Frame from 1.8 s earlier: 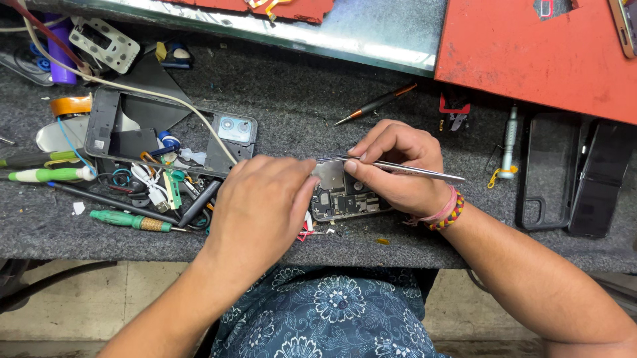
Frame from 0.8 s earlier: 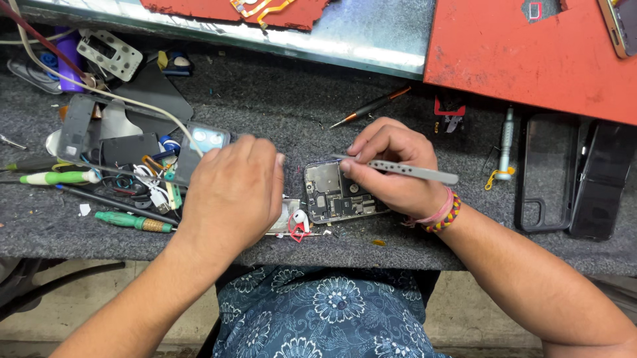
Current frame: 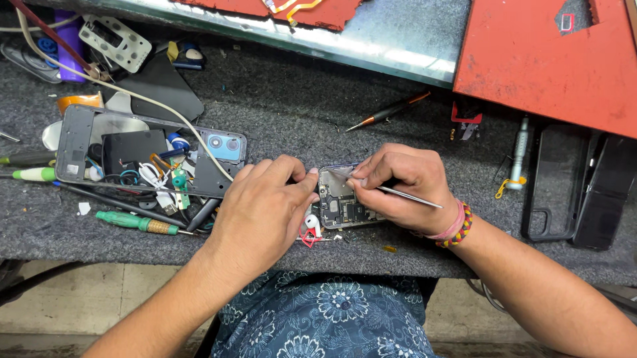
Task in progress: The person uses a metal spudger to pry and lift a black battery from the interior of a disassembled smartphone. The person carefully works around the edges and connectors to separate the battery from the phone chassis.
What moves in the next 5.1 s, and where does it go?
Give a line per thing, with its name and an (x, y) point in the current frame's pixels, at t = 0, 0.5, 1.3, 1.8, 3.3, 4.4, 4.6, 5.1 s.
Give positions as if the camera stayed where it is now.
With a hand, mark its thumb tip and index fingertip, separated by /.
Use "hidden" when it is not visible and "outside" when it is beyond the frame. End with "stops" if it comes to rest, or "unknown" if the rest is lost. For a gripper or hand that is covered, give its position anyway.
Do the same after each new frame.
left hand: (313, 201)/(317, 176) (312, 201)/(317, 177) (311, 199)/(317, 174) (311, 199)/(318, 175) (310, 198)/(317, 176) (310, 195)/(317, 175) (311, 197)/(317, 177) (321, 186)/(327, 175)
right hand: (354, 187)/(373, 189) (353, 190)/(363, 188) (354, 188)/(363, 186) (355, 185)/(370, 185) (353, 186)/(362, 182) (348, 189)/(350, 183) (350, 188)/(352, 184) (353, 188)/(356, 185)

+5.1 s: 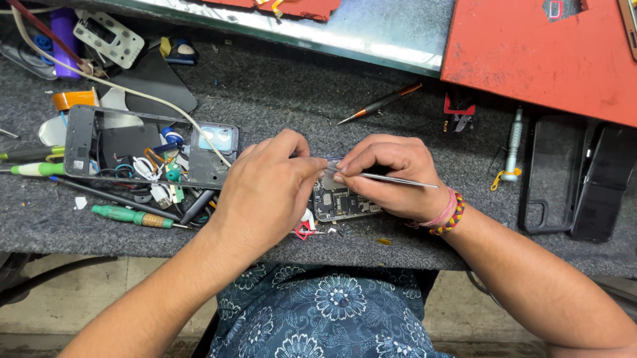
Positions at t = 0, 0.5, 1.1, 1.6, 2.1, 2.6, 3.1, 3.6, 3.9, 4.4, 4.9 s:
metal tweezers: (388, 179) (397, 170) (388, 183) (389, 175) (388, 180) (385, 179) (383, 175) (386, 174) (391, 172) (385, 176) (380, 204)
opened smartphone with black battery: (356, 194) (359, 192) (354, 193) (353, 193) (354, 193) (351, 192) (350, 193) (353, 193) (354, 193) (353, 192) (361, 179)
left hand: (315, 178)/(320, 167) (308, 176)/(311, 162) (297, 176)/(305, 160) (312, 175)/(318, 164) (305, 178)/(304, 164) (303, 177)/(304, 163) (308, 176)/(313, 162) (302, 191)/(307, 165) (300, 190)/(303, 166) (298, 186)/(288, 183) (315, 212)/(310, 155)
right hand: (346, 180)/(349, 176) (352, 170)/(362, 167) (346, 177)/(349, 173) (348, 172)/(354, 169) (345, 178)/(352, 171) (343, 176)/(344, 171) (344, 176)/(346, 172) (345, 175)/(350, 171) (347, 170)/(355, 169) (344, 174)/(354, 171) (339, 199)/(352, 196)

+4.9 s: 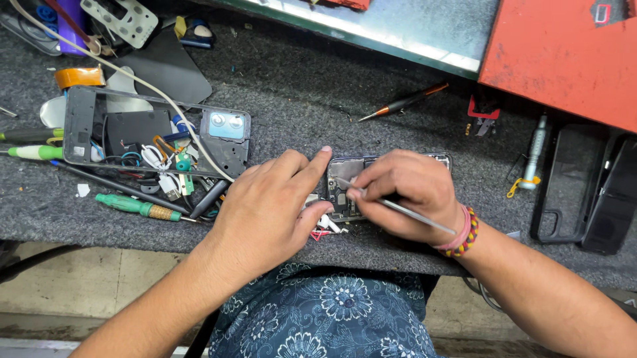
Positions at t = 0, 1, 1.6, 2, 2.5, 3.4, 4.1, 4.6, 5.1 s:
metal tweezers: (398, 208) (411, 228) (409, 229) (415, 224) (414, 231) (389, 248) (378, 240) (377, 240) (376, 226)
opened smartphone with black battery: (378, 179) (403, 168) (404, 169) (403, 168) (403, 169) (405, 179) (405, 174) stops
left hand: (327, 211)/(325, 151) (343, 217)/(341, 145) (343, 216)/(340, 147) (345, 215)/(339, 146) (341, 221)/(342, 146) (342, 216)/(350, 142) stops
right hand: (354, 200)/(369, 198) (375, 219)/(390, 219) (372, 218)/(385, 217) (376, 214)/(392, 214) (377, 228)/(389, 224) (357, 231)/(368, 231) (352, 220)/(362, 220) (355, 222)/(360, 219) (356, 210)/(359, 205)

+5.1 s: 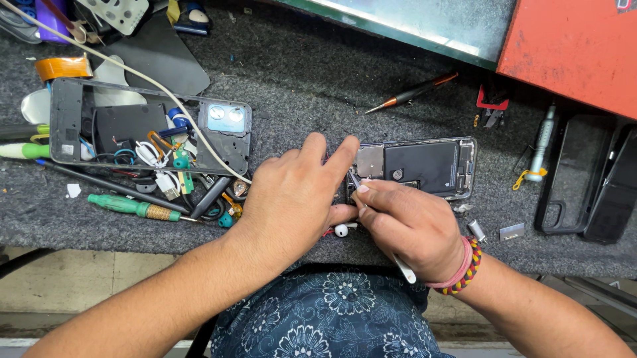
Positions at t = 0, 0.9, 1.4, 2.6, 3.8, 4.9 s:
metal tweezers: (382, 229) (412, 205) (404, 206) (416, 197) (416, 201) (410, 207)
opened smartphone with black battery: (412, 171) (414, 166) (414, 165) (419, 161) stops
left hand: (349, 220)/(351, 141) (356, 226)/(350, 143) (356, 223)/(352, 145) (363, 225)/(354, 144) (364, 223)/(354, 147) (360, 219)/(353, 143)
right hand: (361, 213)/(365, 207) (369, 190)/(390, 195) (364, 188)/(384, 193) (375, 181)/(393, 182) (370, 184)/(390, 189) (365, 187)/(385, 190)

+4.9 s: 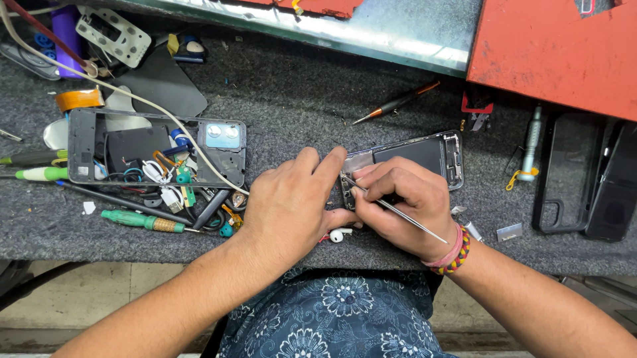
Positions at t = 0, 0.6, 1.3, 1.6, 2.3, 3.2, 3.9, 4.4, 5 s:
metal tweezers: (396, 211) (394, 214) (394, 211) (392, 212) (393, 220) (393, 215) (392, 214) (400, 204) (410, 195)
right hand: (353, 193)/(372, 195) (350, 195)/(365, 196) (351, 192)/(367, 194) (348, 194)/(364, 193) (350, 196)/(367, 196) (348, 194)/(363, 193) (346, 195)/(360, 191) (356, 187)/(364, 183) (368, 191)/(379, 185)

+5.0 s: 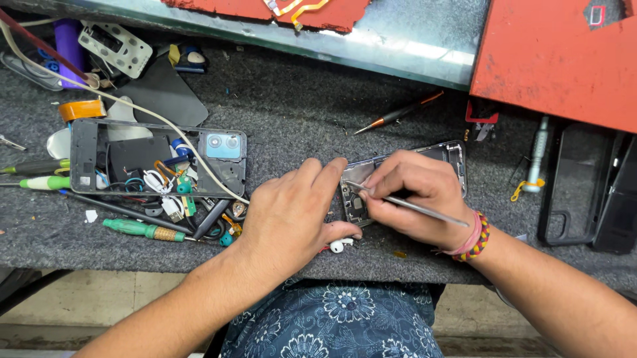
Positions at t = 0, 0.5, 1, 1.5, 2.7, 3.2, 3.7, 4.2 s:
right hand: (368, 201)/(379, 196) (361, 200)/(373, 193) (360, 193)/(373, 189) (361, 198)/(372, 192) (359, 198)/(370, 191) (359, 190)/(371, 186) stops

